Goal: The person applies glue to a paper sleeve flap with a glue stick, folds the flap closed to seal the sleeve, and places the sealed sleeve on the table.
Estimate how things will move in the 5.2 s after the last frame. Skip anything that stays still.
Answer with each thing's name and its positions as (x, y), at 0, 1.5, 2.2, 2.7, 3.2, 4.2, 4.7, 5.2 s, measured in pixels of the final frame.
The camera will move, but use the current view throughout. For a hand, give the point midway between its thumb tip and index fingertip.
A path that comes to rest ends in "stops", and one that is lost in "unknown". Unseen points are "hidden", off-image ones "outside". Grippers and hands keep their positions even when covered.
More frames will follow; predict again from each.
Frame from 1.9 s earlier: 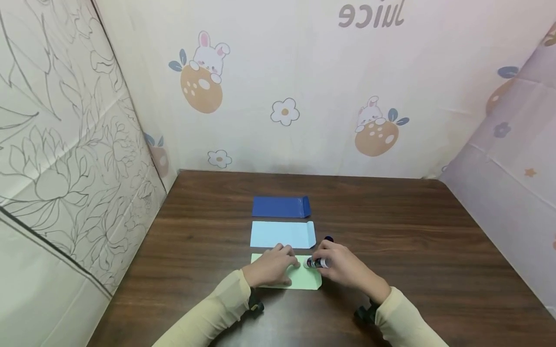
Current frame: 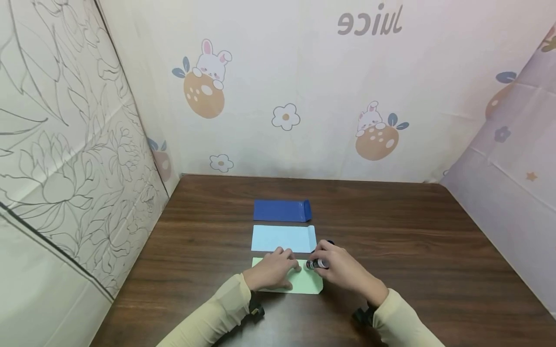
glue stick: (318, 263) (327, 263) (333, 253) (337, 251) (340, 250) (345, 248) (349, 247) (351, 248)
left hand: (305, 283) (304, 281) (304, 278) (308, 277) (314, 275) (318, 271) (321, 274) (322, 278)
right hand: (321, 270) (331, 266) (339, 256) (342, 254) (345, 252) (352, 250) (357, 248) (358, 249)

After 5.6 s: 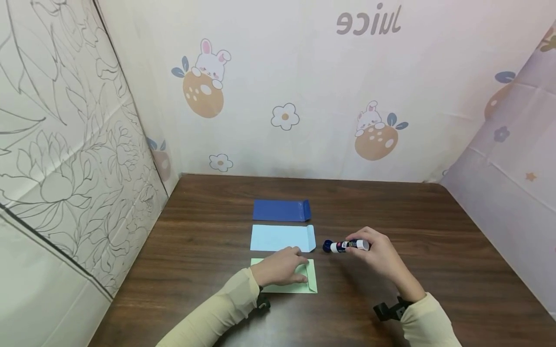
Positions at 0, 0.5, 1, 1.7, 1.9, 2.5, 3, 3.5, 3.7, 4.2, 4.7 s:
left hand: (317, 274) (312, 278) (318, 273) (318, 279) (320, 285) (319, 277) (320, 285) (319, 283) (317, 277) (316, 280) (317, 275)

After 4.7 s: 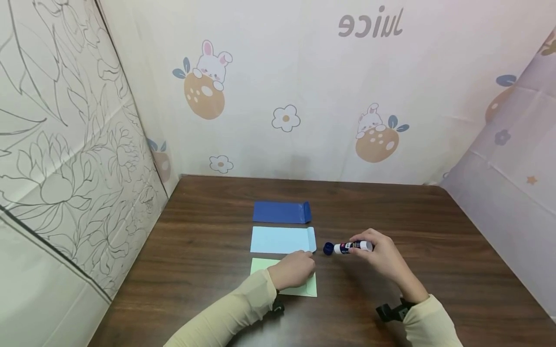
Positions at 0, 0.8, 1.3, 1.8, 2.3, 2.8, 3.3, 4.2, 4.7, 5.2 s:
glue stick: (354, 248) (355, 247) (358, 249) (356, 248) (356, 247) (357, 248) (356, 248) (348, 239) (339, 228) (321, 224)
left hand: (317, 277) (318, 281) (319, 284) (318, 270) (310, 250) (302, 240) (297, 241) (299, 244) stops
right hand: (360, 247) (361, 247) (364, 248) (363, 248) (362, 247) (363, 247) (362, 248) (355, 239) (345, 229) (326, 225)

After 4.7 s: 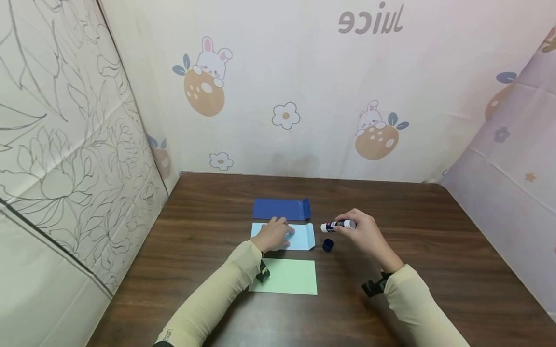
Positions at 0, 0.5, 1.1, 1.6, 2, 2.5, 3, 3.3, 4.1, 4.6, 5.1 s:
glue stick: (338, 226) (320, 221) (311, 223) (310, 230) (310, 239) (308, 221) (307, 233) (310, 241) (325, 232) (330, 230) (337, 229)
left hand: (301, 240) (302, 241) (303, 240) (302, 239) (302, 240) (301, 239) (302, 239) (301, 239) (303, 241) (304, 238) (312, 227)
right hand: (345, 226) (326, 222) (316, 225) (316, 234) (317, 238) (314, 223) (311, 235) (315, 243) (328, 235) (335, 229) (342, 229)

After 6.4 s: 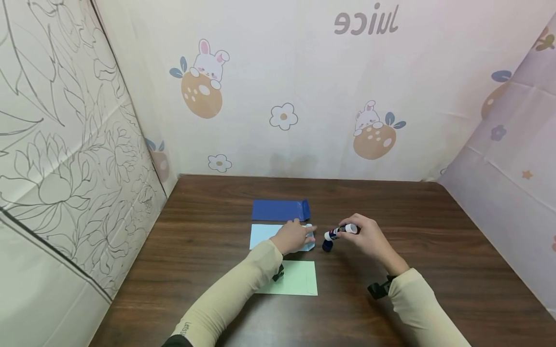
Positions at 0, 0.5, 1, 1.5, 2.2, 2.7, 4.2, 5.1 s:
left hand: (325, 235) (320, 233) (316, 233) (311, 241) stops

